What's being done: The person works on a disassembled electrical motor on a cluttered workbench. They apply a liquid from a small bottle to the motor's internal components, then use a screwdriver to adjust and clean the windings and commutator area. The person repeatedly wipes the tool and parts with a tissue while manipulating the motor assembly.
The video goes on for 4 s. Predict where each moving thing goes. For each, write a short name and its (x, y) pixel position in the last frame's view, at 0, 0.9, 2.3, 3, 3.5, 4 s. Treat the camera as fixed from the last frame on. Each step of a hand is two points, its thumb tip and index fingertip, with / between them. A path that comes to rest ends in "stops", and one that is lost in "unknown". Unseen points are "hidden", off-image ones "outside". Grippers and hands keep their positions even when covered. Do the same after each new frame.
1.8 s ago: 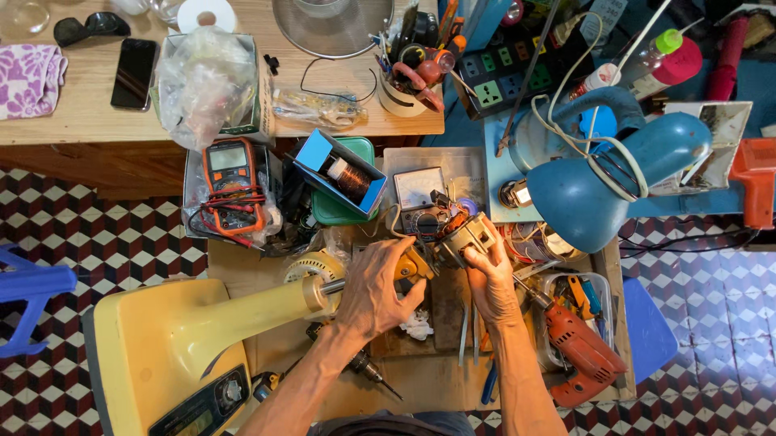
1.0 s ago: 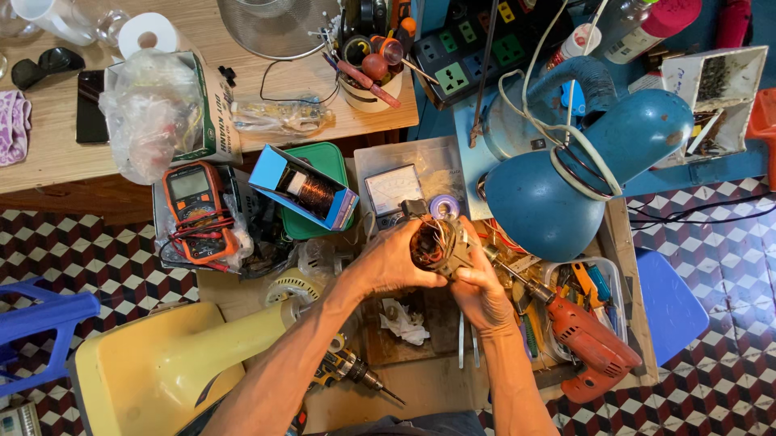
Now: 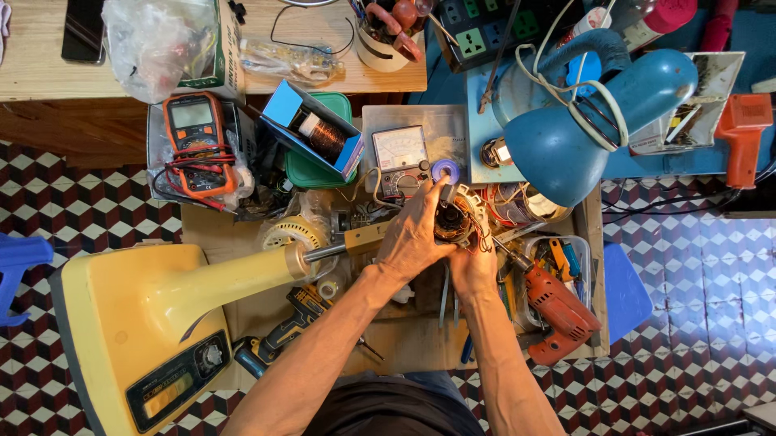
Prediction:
metal tweezers: (457, 304) (457, 304) (457, 304) (457, 304) (457, 304) (485, 315)
left hand: (457, 250)/(442, 175) (457, 246)/(441, 171) (445, 252)/(426, 170) (384, 275)/(382, 244) (381, 290)/(378, 261) (386, 323)/(388, 302)
right hand: (486, 213)/(468, 199) (497, 210)/(494, 209) (510, 267)/(504, 262) (438, 293)/(453, 292) (450, 287)/(468, 276) (489, 313)/(479, 301)

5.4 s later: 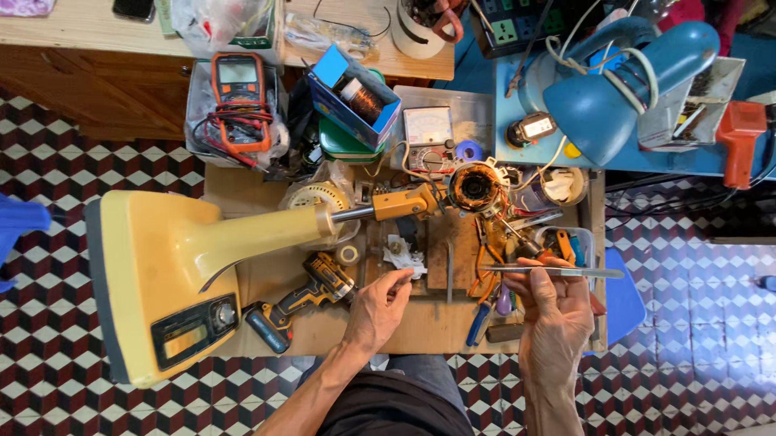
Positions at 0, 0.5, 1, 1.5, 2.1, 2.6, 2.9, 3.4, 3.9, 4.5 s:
metal tweezers: (552, 271) (509, 191) (490, 182) (483, 186) (482, 188) (486, 190) (526, 195) (558, 237) (500, 282) (491, 301)
left hand: (408, 286)/(408, 270) (481, 237)/(452, 162) (479, 232)/(461, 159) (478, 234)/(463, 164) (477, 232)/(463, 163) (477, 232)/(464, 165) (477, 235)/(461, 164) (454, 239)/(443, 198) (397, 324)/(392, 302) (416, 284)/(413, 268)
right hand: (541, 272)/(543, 261) (500, 209)/(508, 195) (487, 206)/(491, 192) (484, 207)/(486, 194) (482, 205)/(484, 192) (487, 200)/(492, 193) (533, 208)/(538, 203) (578, 245)/(575, 244) (513, 280)/(512, 279) (497, 301)/(496, 300)

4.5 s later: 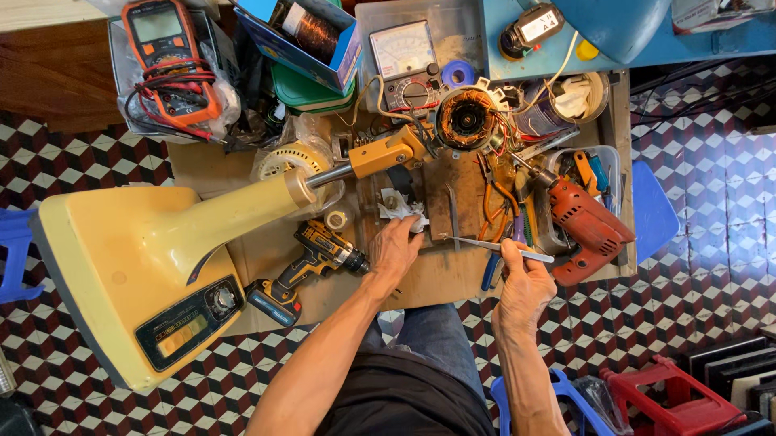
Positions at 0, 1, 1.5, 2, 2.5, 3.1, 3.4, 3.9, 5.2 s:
metal tweezers: (500, 247) (524, 237) (638, 222) (698, 183) (673, 174) (527, 210) (510, 258) (505, 205) (491, 200)
white tissue piece: (574, 96) (574, 96) (574, 96) (557, 104) (547, 165) (467, 197) (442, 206) (447, 219) (464, 217)
left hand: (419, 236)/(415, 219) (433, 246)/(431, 239) (537, 158)/(535, 145) (546, 110)/(534, 111) (519, 182)/(514, 183) (439, 215)/(443, 215) (416, 225)/(422, 224) (417, 234)/(422, 231) (463, 229)/(463, 217)
right hand: (508, 244)/(507, 242) (538, 236)/(537, 233) (660, 229)/(656, 228) (709, 181)/(704, 181) (694, 173)/(690, 172) (542, 206)/(537, 204) (530, 217)/(508, 222) (476, 197)/(471, 193) (477, 206)/(469, 211)

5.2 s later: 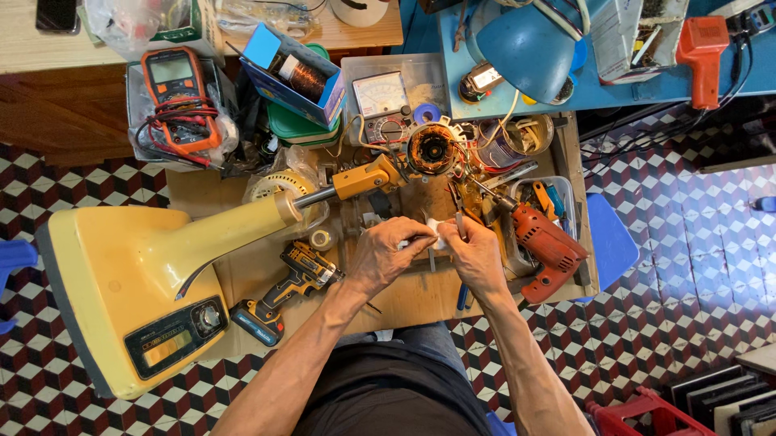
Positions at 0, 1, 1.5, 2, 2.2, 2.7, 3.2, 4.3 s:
metal tweezers: (460, 220) (550, 216) (560, 213) (567, 254) (574, 269) (485, 251) (486, 258) (460, 160)
white tissue piece: (435, 234) (540, 189) (535, 181) (459, 203) (451, 209) (440, 214) (440, 216) (434, 143)
left hand: (432, 242)/(433, 233) (535, 150)/(529, 147) (512, 197)/(517, 203) (448, 220)/(445, 208) (438, 227)/(432, 206) (428, 235)/(420, 203) (421, 230)/(420, 204) (452, 195)/(422, 117)
right hand: (447, 226)/(441, 231) (557, 211)/(544, 217) (537, 204)/(526, 205) (573, 230)/(544, 246) (586, 244)/(551, 264) (489, 263)/(489, 249) (491, 268)/(496, 258) (452, 163)/(456, 155)

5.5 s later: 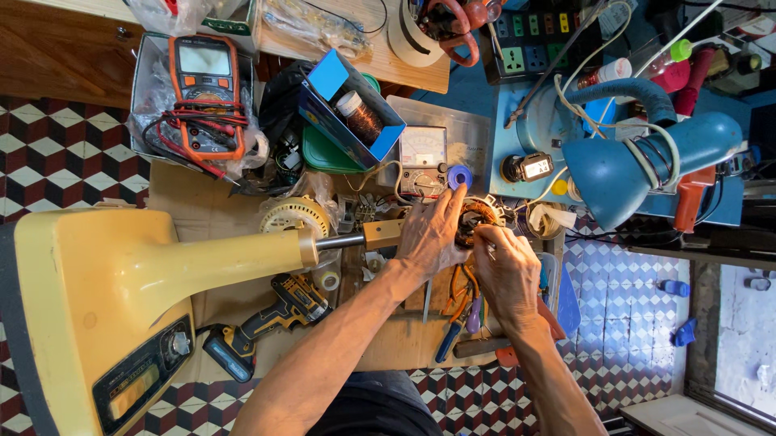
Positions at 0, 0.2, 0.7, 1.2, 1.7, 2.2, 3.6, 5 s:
right hand: (476, 240)/(478, 235) (476, 245)/(477, 234) (493, 252)/(473, 235) (495, 228)/(507, 239) (497, 237)/(503, 240) (492, 228)/(491, 228) (504, 244)/(497, 239) (494, 228)/(504, 237)

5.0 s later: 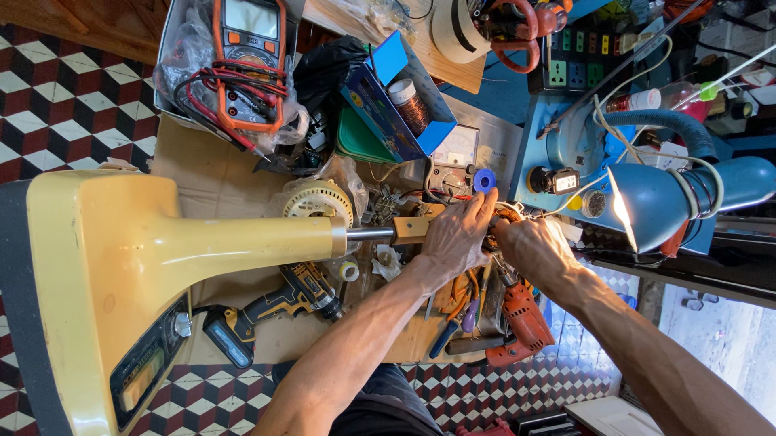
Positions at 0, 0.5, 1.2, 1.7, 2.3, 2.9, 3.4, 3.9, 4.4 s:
motor stator with copper windings: (501, 223) (498, 224) (500, 222) (499, 225) (499, 227) (485, 226) (498, 230) stops
metal tweezers: hidden hidden hidden hidden (525, 238) (523, 285) (514, 282) (491, 312) (444, 310)
white tissue piece: hidden hidden hidden hidden (509, 230) (516, 265) (514, 264) (477, 283) (380, 287)
left hand: (491, 263)/(492, 188) (490, 264)/(492, 187) (493, 265)/(491, 188) (489, 265)/(491, 188) (488, 263)/(489, 187) (472, 258)/(487, 185) (484, 274)/(470, 228) (473, 285)/(472, 270) (384, 285)/(378, 281)
right hand: (507, 234)/(515, 244) (501, 231)/(505, 237) (506, 233)/(516, 251) (512, 229)/(517, 245) (537, 241)/(536, 265) (542, 302)/(531, 314) (530, 307)/(510, 310) (493, 328)/(504, 314) (451, 329)/(440, 328)

